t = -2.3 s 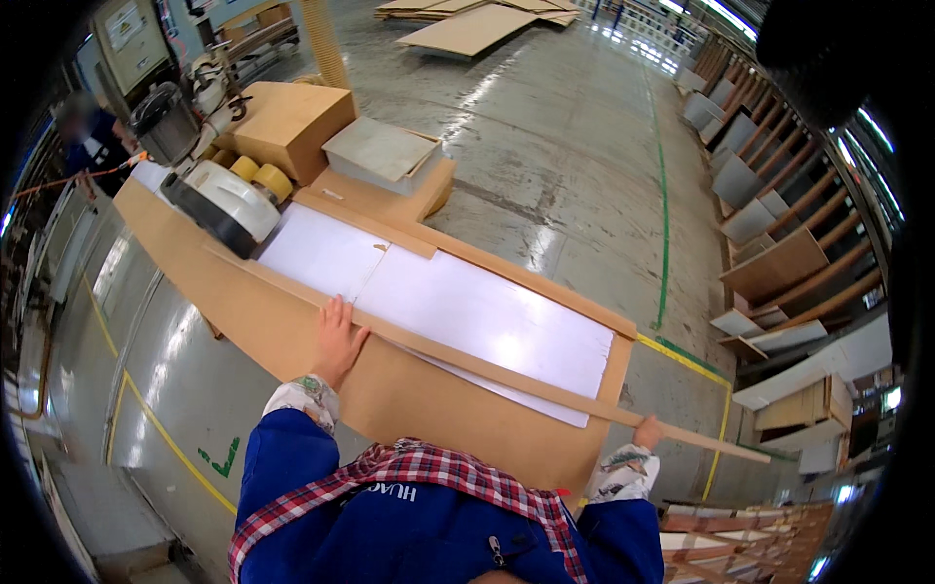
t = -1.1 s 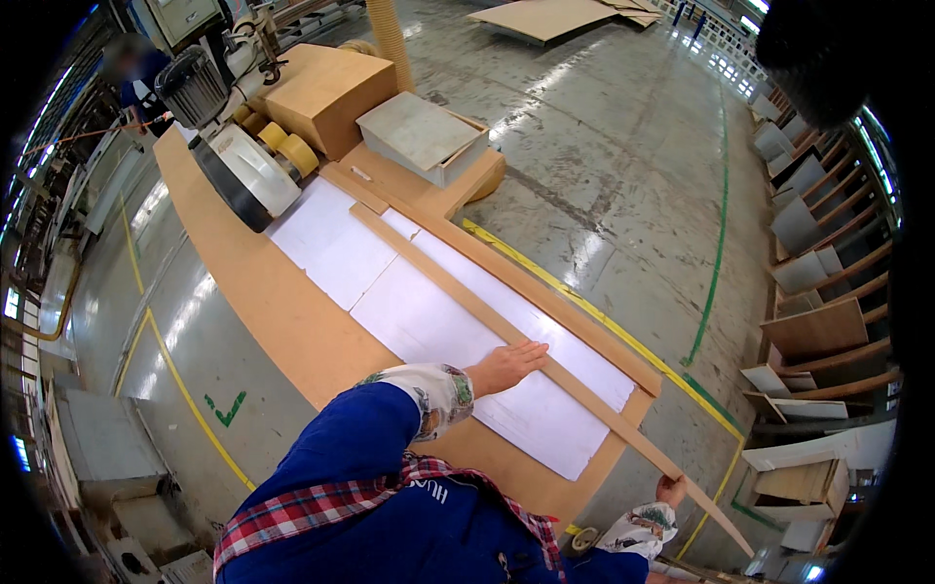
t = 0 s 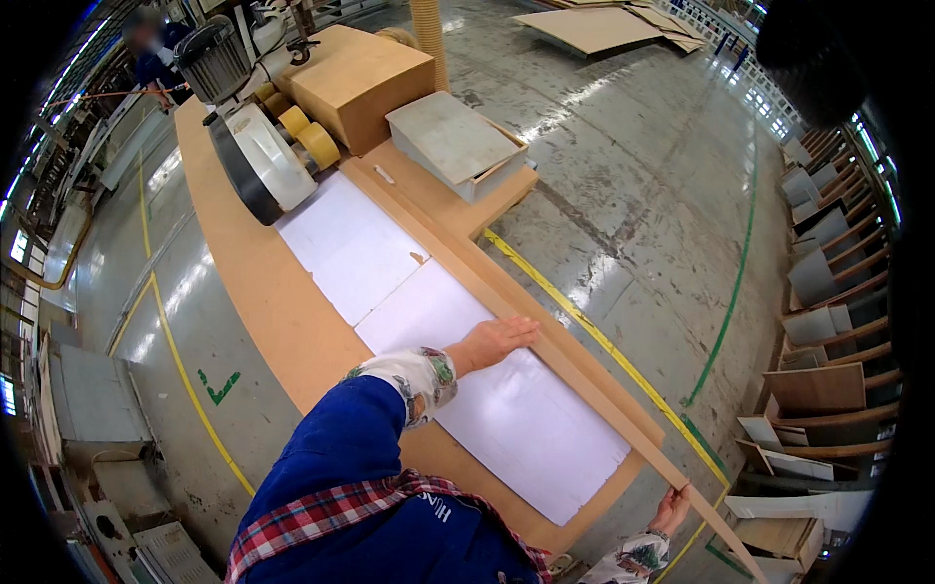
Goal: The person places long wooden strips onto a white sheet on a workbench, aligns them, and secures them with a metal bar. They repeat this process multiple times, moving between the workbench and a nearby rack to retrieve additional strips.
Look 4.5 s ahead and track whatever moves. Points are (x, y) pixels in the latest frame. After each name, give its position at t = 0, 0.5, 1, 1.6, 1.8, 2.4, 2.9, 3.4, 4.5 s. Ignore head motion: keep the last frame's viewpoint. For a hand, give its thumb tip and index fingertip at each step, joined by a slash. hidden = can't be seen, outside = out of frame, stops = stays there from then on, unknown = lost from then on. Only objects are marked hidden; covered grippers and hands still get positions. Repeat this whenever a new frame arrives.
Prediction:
long thin wooden strip: (544, 347) (528, 328) (529, 315) (531, 310) (555, 341) (666, 380) stops
left hand: (516, 345)/(531, 340) (485, 312)/(498, 308) (474, 333)/(472, 305) (482, 392)/(478, 362) (477, 382)/(473, 356) (483, 355)/(483, 330) (462, 413)/(474, 396) outside outside
right hand: (689, 485)/(684, 479) (669, 470)/(664, 464) (654, 444)/(650, 438) (616, 414)/(609, 414) (584, 403)/(577, 412) (465, 528)/(454, 531) outside outside outside

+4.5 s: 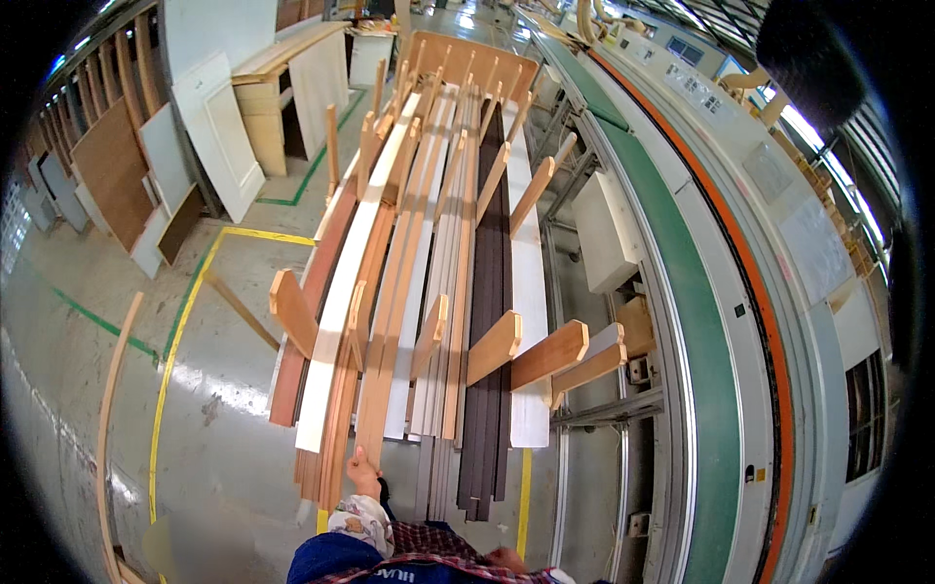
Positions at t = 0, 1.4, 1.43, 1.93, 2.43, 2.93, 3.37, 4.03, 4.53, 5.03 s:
long thin wooden strip: (397, 270) outside outside hidden hidden hidden hidden hidden hidden hidden
long thin wooden strip: (399, 276) outside outside hidden hidden hidden hidden hidden hidden hidden
right hand: (481, 558)/(488, 557) outside outside unknown

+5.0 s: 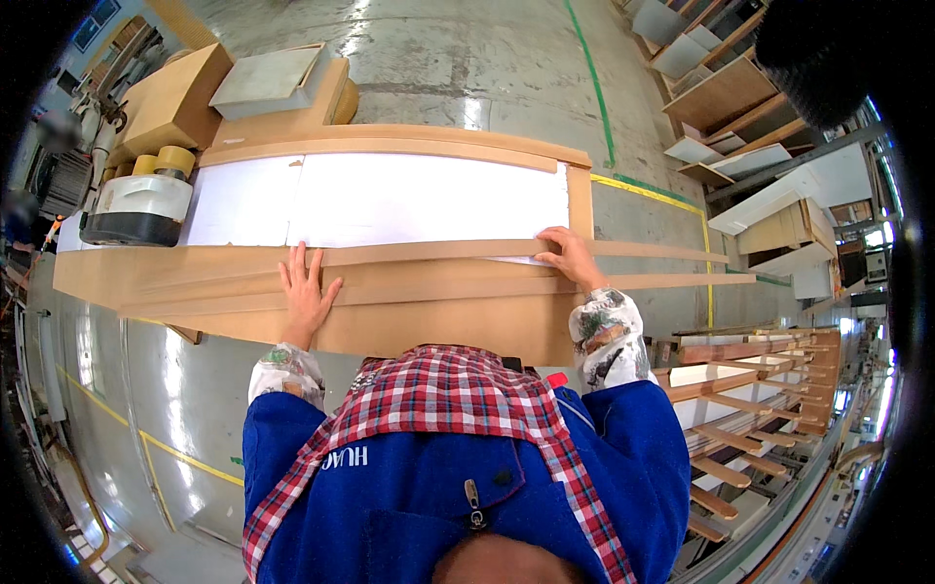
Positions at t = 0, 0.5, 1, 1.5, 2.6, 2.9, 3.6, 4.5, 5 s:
long thin wooden strip: (438, 250) (421, 250) (404, 230) (424, 210) (450, 200) (434, 185) (437, 185) (413, 146) (389, 130)
left hand: (336, 282)/(317, 250) (333, 261)/(319, 237) (311, 248)/(301, 233) (396, 233)/(390, 214) unknown
right hand: (539, 259)/(539, 238) (535, 263)/(536, 243) (618, 244)/(626, 236) (611, 222)/(609, 226) (623, 227)/(620, 229) (622, 225)/(620, 229) (643, 232)/(635, 233) (649, 205)/(644, 204) (623, 183)/(618, 184)

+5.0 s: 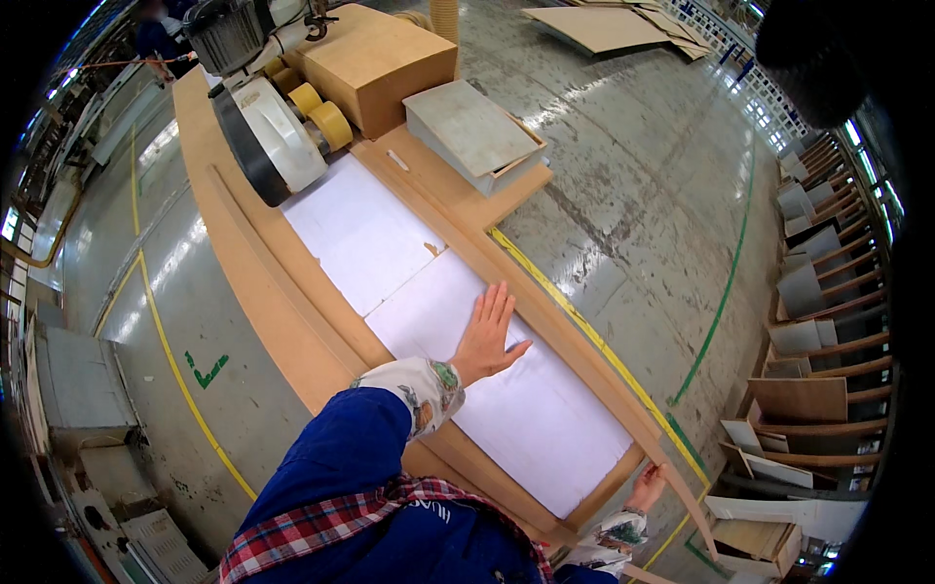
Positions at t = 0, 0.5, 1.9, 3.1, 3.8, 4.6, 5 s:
long thin wooden strip: (538, 321) (525, 302) (536, 428) (179, 376) stops
long thin wooden strip: (441, 441) (441, 441) (447, 448) (521, 449) (517, 444) (473, 402) (472, 404)
left hand: (527, 344)/(509, 300) (530, 344)/(514, 300) (519, 356)/(514, 317) (421, 366)/(429, 338) (422, 379)/(430, 347) (435, 383)/(435, 351) (436, 381)/(437, 349)
right hand: (666, 465)/(662, 460) (656, 442)/(651, 435) (454, 456)/(471, 437) (604, 491)/(609, 509) (585, 483)/(588, 489) (612, 484)/(603, 493) (613, 486)/(603, 498)

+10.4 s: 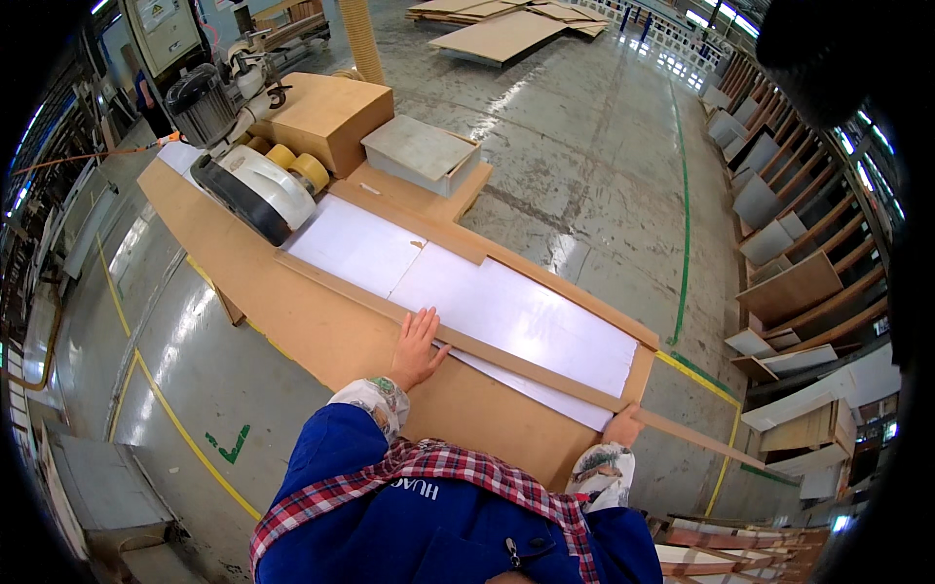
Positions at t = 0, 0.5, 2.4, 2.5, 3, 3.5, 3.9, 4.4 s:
long thin wooden strip: (488, 352) (487, 353) (519, 293) (516, 288) (492, 273) (481, 268) (505, 276) (571, 296)
left hand: (447, 347)/(436, 316) (447, 347)/(436, 315) (489, 283)/(473, 256) (485, 278)/(470, 251) (454, 259)/(433, 232) (457, 258)/(440, 229) (453, 254)/(443, 228) (449, 251)/(445, 232)
right hand: (638, 401)/(637, 416) (639, 401)/(634, 421) (684, 379)/(678, 377) (685, 371)/(680, 367) (657, 356)/(652, 355) (626, 349)/(623, 347) (591, 332)/(579, 338) (507, 488)/(502, 488)

